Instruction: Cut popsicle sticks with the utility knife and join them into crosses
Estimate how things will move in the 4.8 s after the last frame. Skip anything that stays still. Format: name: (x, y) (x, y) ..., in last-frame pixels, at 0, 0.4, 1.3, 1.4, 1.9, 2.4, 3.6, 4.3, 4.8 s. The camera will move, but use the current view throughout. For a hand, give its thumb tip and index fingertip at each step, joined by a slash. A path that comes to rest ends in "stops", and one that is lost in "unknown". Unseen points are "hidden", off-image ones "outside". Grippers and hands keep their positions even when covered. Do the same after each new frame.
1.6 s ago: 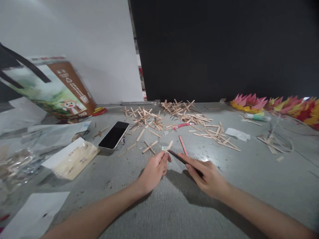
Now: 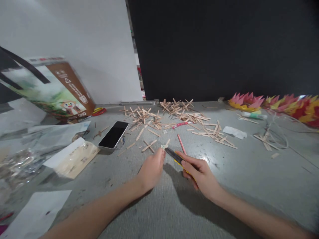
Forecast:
yellow utility knife: (180, 161) (183, 172) (191, 163) (190, 167) (187, 176) (185, 161) (197, 157) (190, 165) (193, 159)
single popsicle stick: (165, 147) (163, 145) (175, 155) (176, 156) (174, 156) (167, 149) (176, 157) (171, 155) (171, 156)
left hand: (163, 153)/(163, 161) (163, 150)/(162, 160) (173, 159)/(170, 171) (175, 161)/(172, 172) (174, 161)/(170, 170) (165, 153)/(161, 162) (170, 161)/(172, 166) (177, 158)/(175, 160) (174, 163)/(175, 152)
right hand: (182, 161)/(175, 153) (180, 162)/(173, 152) (182, 163)/(179, 159) (183, 166)/(177, 157) (183, 174)/(175, 165) (186, 164)/(178, 156) (188, 157)/(186, 156) (183, 164)/(185, 171) (185, 159)/(183, 156)

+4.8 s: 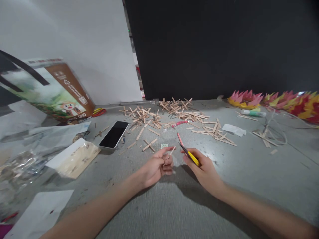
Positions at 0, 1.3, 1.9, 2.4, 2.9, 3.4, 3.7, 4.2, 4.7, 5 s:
yellow utility knife: (192, 157) (186, 157) (185, 158) (186, 160) (184, 161) (186, 160) (183, 157) (182, 159) (182, 160) (180, 158)
single popsicle stick: (170, 154) (167, 145) (168, 145) (168, 144) (168, 145) (161, 140) (165, 142) (169, 151) (173, 161) (177, 169)
popsicle stick cross: (149, 145) (149, 145) (149, 145) (149, 145) (149, 145) (149, 145) (149, 145) (149, 145) (152, 143) (170, 144)
left hand: (174, 161)/(175, 151) (165, 150)/(164, 159) (165, 151)/(165, 158) (163, 153)/(165, 158) (163, 153)/(165, 158) (162, 146)/(163, 155) (164, 149)/(165, 158) (168, 157)/(170, 156) (151, 148)/(152, 138) (163, 153)/(169, 149)
right hand: (184, 157)/(182, 154) (185, 161)/(178, 151) (185, 161)/(177, 151) (185, 162)/(177, 151) (182, 163)/(176, 154) (183, 162)/(177, 153) (182, 160)/(175, 151) (187, 156)/(183, 158) (186, 154)/(183, 153) (183, 156)/(181, 157)

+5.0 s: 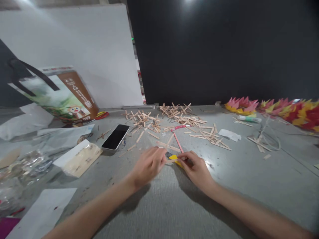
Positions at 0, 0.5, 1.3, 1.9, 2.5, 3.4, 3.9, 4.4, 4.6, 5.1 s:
yellow utility knife: (177, 160) (181, 161) (179, 156) (190, 155) (189, 157) (190, 159) (190, 160) (188, 160) (187, 161) (184, 160)
popsicle stick cross: (167, 146) (177, 154) (170, 157) (173, 156) (174, 158) (173, 158) (173, 158) (168, 154) (169, 157) (170, 157)
left hand: (161, 155)/(166, 152) (170, 163)/(176, 160) (168, 169)/(169, 166) (173, 160)/(171, 160) (170, 160)/(172, 162) (178, 160)/(177, 163) (175, 158)/(174, 161) (169, 155)/(168, 161) (170, 157)/(170, 163) (170, 158)/(170, 164)
right hand: (179, 159)/(178, 159) (179, 162)/(175, 159) (183, 158)/(178, 155) (187, 156)/(183, 152) (181, 159)/(183, 163) unknown

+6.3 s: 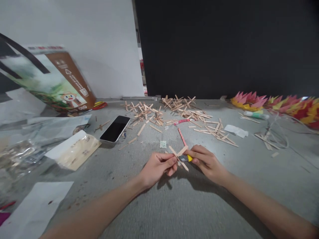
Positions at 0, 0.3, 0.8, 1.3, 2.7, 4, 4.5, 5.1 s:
yellow utility knife: (191, 159) (192, 159) (194, 160) (194, 162) (194, 163) (194, 148) (204, 151) (204, 151)
single popsicle stick: (178, 163) (178, 163) (178, 163) (178, 163) (178, 163) (178, 163) (175, 161) (182, 146)
popsicle stick cross: (177, 156) (177, 157) (178, 158) (179, 159) (179, 159) (171, 148) (160, 142) (165, 144)
left hand: (178, 157)/(176, 169) (178, 159)/(177, 172) (180, 160)/(176, 174) (182, 162)/(177, 176) (181, 162)/(177, 175) (173, 149)/(173, 154) (164, 145)/(162, 148) (169, 146)/(165, 152)
right hand: (192, 160)/(182, 152) (192, 161)/(181, 154) (194, 161)/(182, 154) (194, 163)/(182, 155) (193, 162)/(182, 155) (190, 149)/(186, 144) (182, 161)/(180, 162) (195, 152)/(194, 150)

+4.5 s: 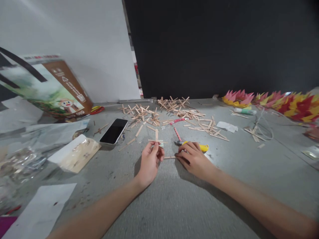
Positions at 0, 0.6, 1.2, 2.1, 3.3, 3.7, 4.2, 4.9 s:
single popsicle stick: (171, 157) (177, 142) (173, 151) (174, 151) (176, 156) (177, 154) stops
popsicle stick cross: (157, 141) (161, 142) (166, 145) (167, 145) (172, 149) stops
left hand: (161, 143)/(159, 146) (164, 144)/(162, 149) (169, 148)/(167, 154) (169, 149)/(168, 154) (172, 152)/(172, 158) (174, 152)/(173, 161) (176, 155)/(177, 163) (178, 157)/(177, 163)
right hand: (178, 157)/(176, 158) (189, 148)/(188, 146) (181, 154)/(181, 152) (182, 151)/(181, 152) (184, 161)/(177, 158) stops

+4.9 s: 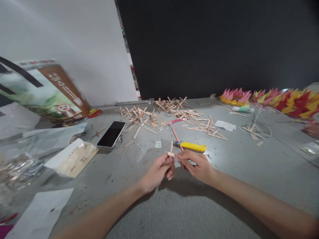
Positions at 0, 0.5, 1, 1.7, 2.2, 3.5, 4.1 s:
left hand: (175, 158)/(174, 165) (167, 156)/(171, 146) (175, 163)/(172, 146) (174, 161)/(173, 148) stops

